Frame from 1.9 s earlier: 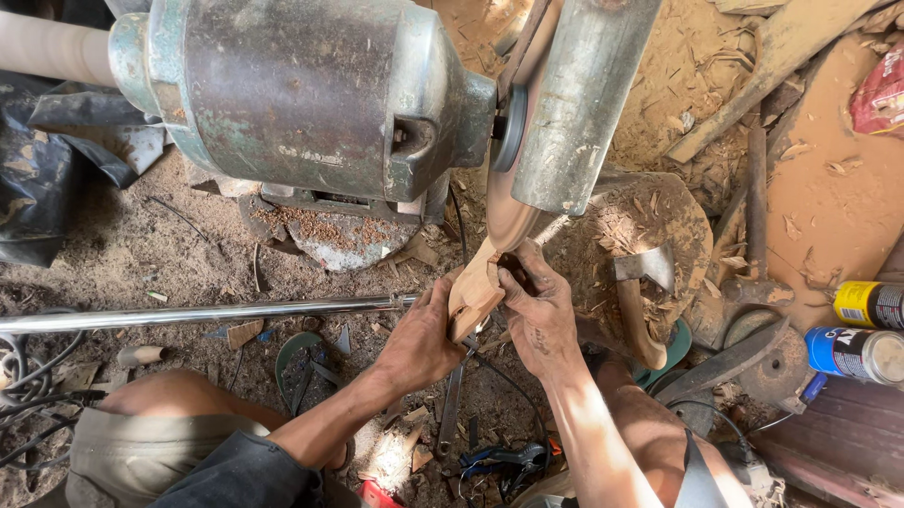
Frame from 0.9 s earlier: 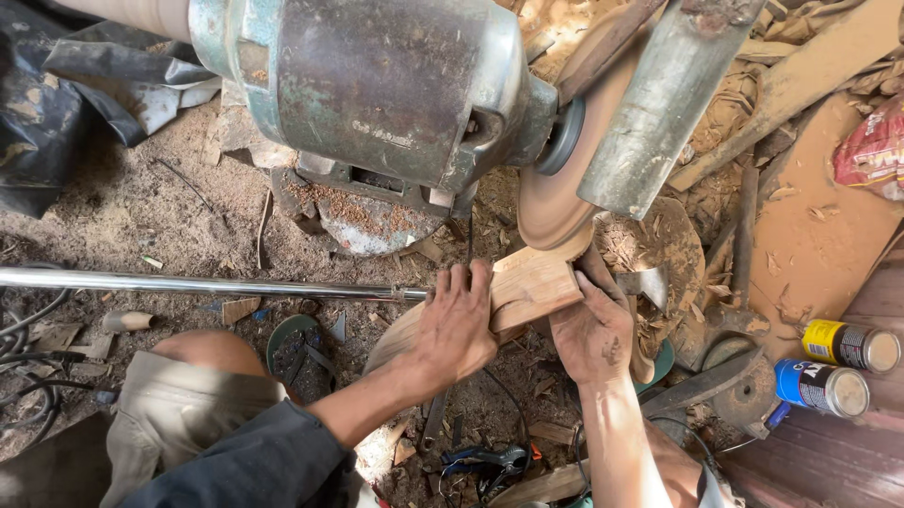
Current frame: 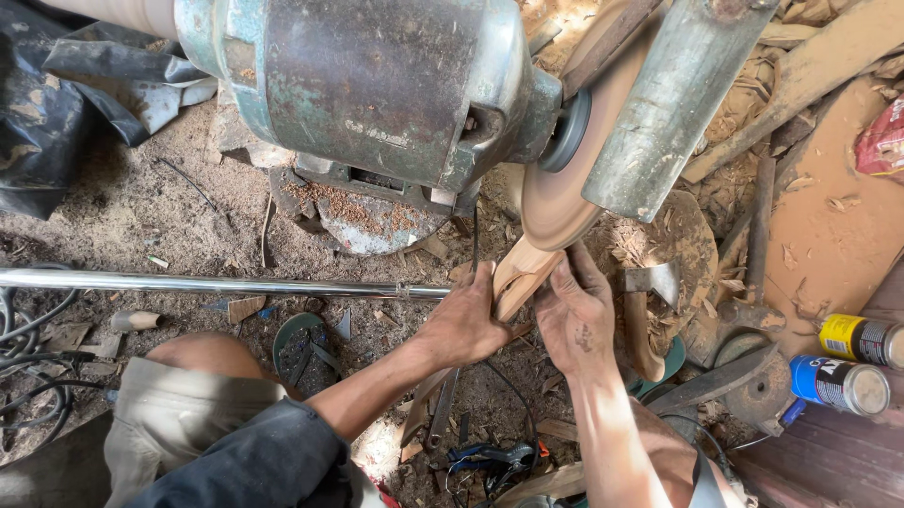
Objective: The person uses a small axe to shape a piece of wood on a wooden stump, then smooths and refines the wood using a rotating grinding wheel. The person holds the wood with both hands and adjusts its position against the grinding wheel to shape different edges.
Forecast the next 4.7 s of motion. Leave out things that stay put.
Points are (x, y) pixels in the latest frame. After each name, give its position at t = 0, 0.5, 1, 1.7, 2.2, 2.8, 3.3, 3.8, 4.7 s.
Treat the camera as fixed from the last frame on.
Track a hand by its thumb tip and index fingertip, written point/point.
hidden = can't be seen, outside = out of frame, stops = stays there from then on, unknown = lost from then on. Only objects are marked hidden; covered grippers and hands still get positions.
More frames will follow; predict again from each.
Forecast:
carved wooden sheath piece: (511, 289) (518, 289) (511, 295) (529, 310) (528, 296) (515, 311) (530, 298) (522, 307) (528, 335)
left hand: (500, 334)/(491, 286) (516, 327)/(507, 287) (516, 330)/(509, 302) (548, 352)/(516, 300) (555, 324)/(534, 279) (546, 355)/(525, 297) (556, 326)/(530, 273) (545, 345)/(532, 296) (533, 305)/(496, 273)
right hand: (560, 261)/(556, 219) (572, 246)/(574, 201) (560, 246)/(573, 205) (581, 268)/(573, 229) (570, 232)/(557, 203) (549, 264)/(549, 227) (579, 231)/(566, 197) (561, 248)/(558, 209) (612, 266)/(585, 242)

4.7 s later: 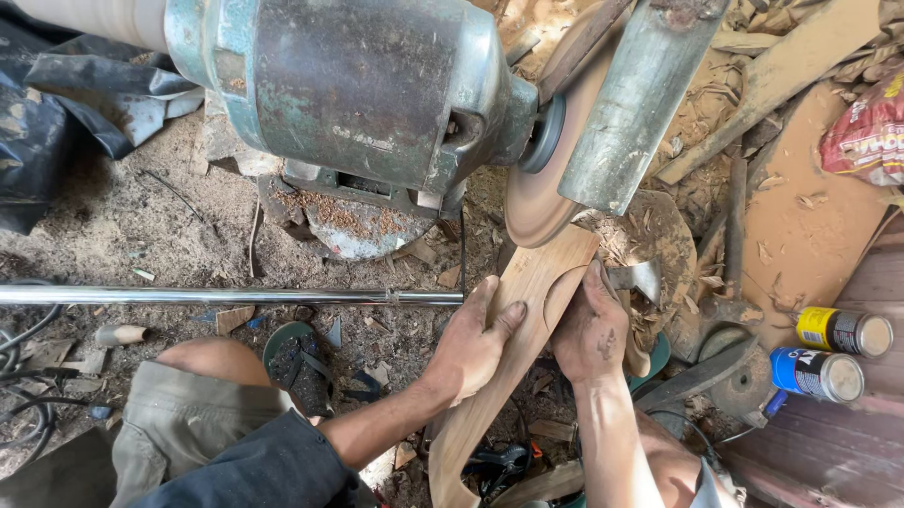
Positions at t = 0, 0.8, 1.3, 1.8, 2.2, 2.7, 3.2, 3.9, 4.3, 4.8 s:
carved wooden sheath piece: (520, 336) (508, 303) (498, 311) (513, 318) (515, 307) (497, 320) (516, 298) (516, 293) (504, 304) (498, 307)
left hand: (524, 306)/(487, 276) (546, 313)/(501, 262) (528, 327)/(496, 275) (545, 348)/(498, 296) (543, 327)/(512, 274) (523, 351)/(500, 293) (555, 311)/(523, 275) (550, 309)/(504, 261) (533, 327)/(490, 272) (526, 335)/(487, 274)
right hand: (600, 266)/(573, 244) (564, 245)/(555, 209) (546, 264)/(543, 227) (571, 271)/(562, 237) (554, 250)/(549, 214) (533, 273)/(536, 235) (567, 245)/(569, 206) (564, 235)/(561, 202) (547, 249)/(550, 215) (546, 255)/(555, 214)

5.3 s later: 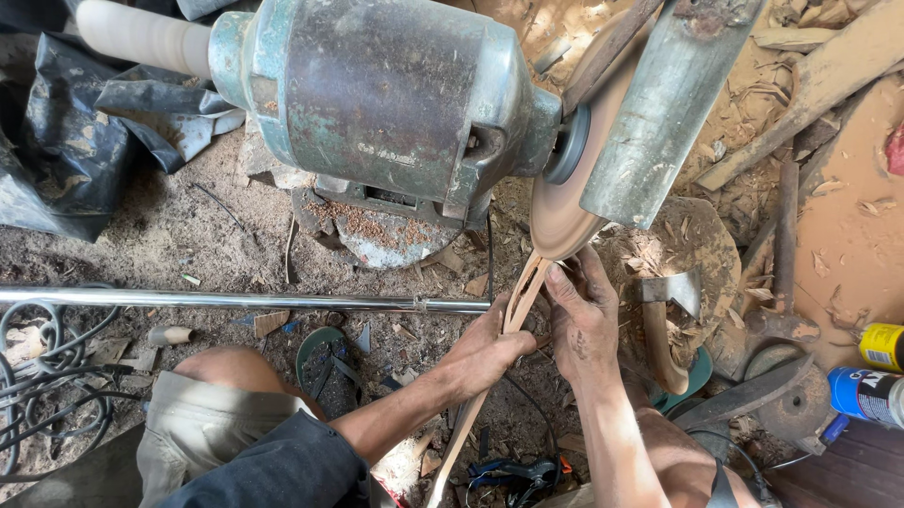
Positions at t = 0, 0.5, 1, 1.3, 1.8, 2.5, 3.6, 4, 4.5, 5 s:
carved wooden sheath piece: (511, 322) (508, 330) (511, 326) (507, 333) (528, 316) (515, 327) (509, 332) (542, 330) (531, 317) (517, 328)
left hand: (533, 355)/(500, 295) (526, 362)/(501, 300) (531, 354)/(521, 297) (527, 362)/(525, 335) (532, 363)/(496, 292) (527, 369)/(498, 290) (524, 368)/(527, 333) (564, 387)/(510, 304) (567, 333)/(521, 276) (549, 345)/(510, 286)
right hand: (555, 272)/(566, 231) (547, 279)/(558, 240) (555, 274)/(569, 230) (548, 286)/(560, 243) (577, 302)/(583, 247) (553, 291)/(568, 242) (545, 290)/(558, 247) (610, 308)/(600, 261) (586, 272)/(597, 222) (560, 283)/(567, 239)

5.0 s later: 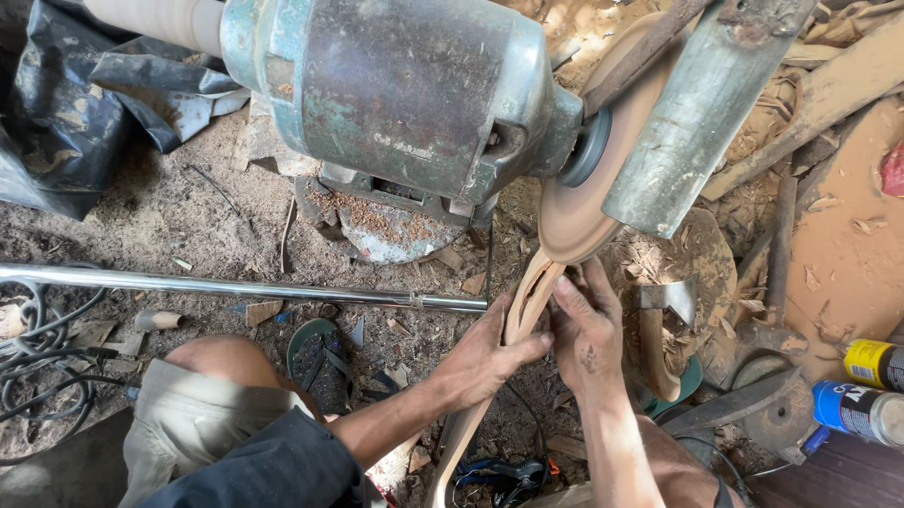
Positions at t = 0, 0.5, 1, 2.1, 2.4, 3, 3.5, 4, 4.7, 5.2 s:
carved wooden sheath piece: (517, 325) (516, 321) (532, 364) (530, 323) (583, 357) (685, 319) (679, 235) (563, 278) (602, 363) (558, 317)
left hand: (550, 344)/(509, 283) (546, 336)/(523, 288) (540, 338)/(530, 308) (569, 343)/(536, 302) (520, 308)/(508, 296) (525, 334)/(530, 315) (559, 335)/(553, 295) (544, 293)/(541, 263) (554, 389)/(598, 315) (515, 384)/(524, 297)
right hand: (563, 281)/(571, 238) (562, 274)/(573, 232) (619, 314)/(598, 273) (596, 280)/(589, 245) (611, 299)/(608, 270) (731, 342)/(758, 328) (724, 241)/(657, 209) (670, 195)/(642, 169) (620, 342)/(607, 319) (656, 309)/(628, 272)

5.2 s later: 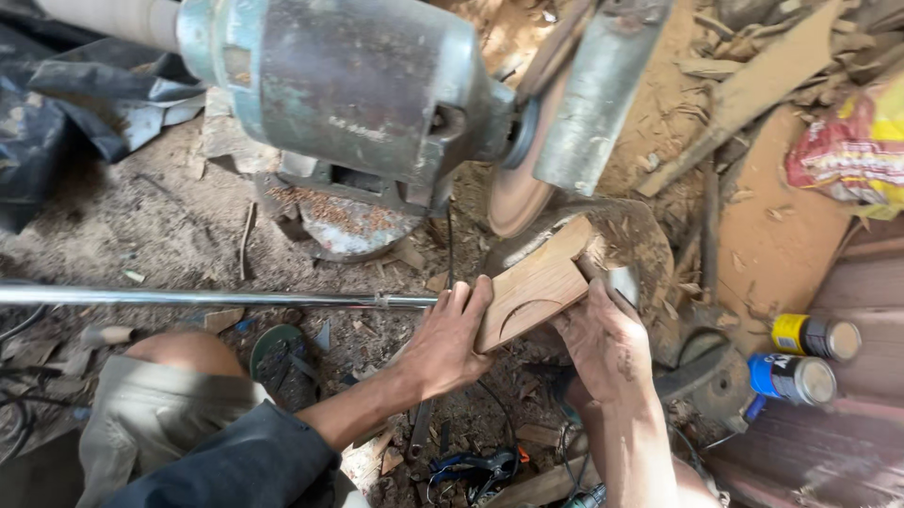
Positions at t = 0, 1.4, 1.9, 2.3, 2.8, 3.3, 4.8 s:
carved wooden sheath piece: (520, 299) (484, 281) (485, 275) (478, 276) (490, 277) (488, 282) (473, 276)
left hand: (483, 367)/(488, 284) (483, 332)/(458, 271) (468, 321)/(468, 267) (452, 329)/(452, 278) (461, 328)/(463, 275) (458, 334)/(456, 278) (451, 341)/(442, 287)
right hand: (604, 281)/(579, 253) (534, 261)/(534, 226) (546, 246)/(550, 216) (530, 256)/(534, 225) (547, 265)/(546, 228) (539, 267)/(532, 231) (520, 264)/(510, 229)

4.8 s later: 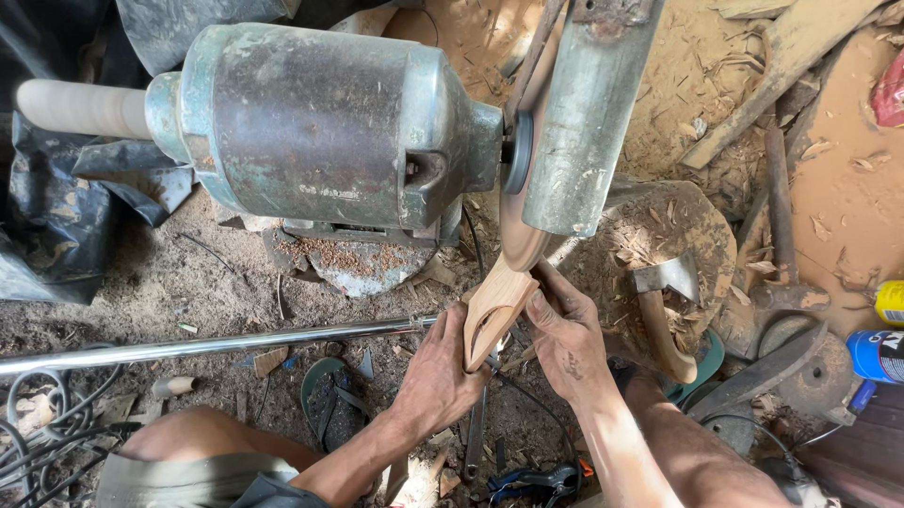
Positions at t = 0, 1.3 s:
left hand: (478, 377)/(465, 318) (496, 377)/(468, 317)

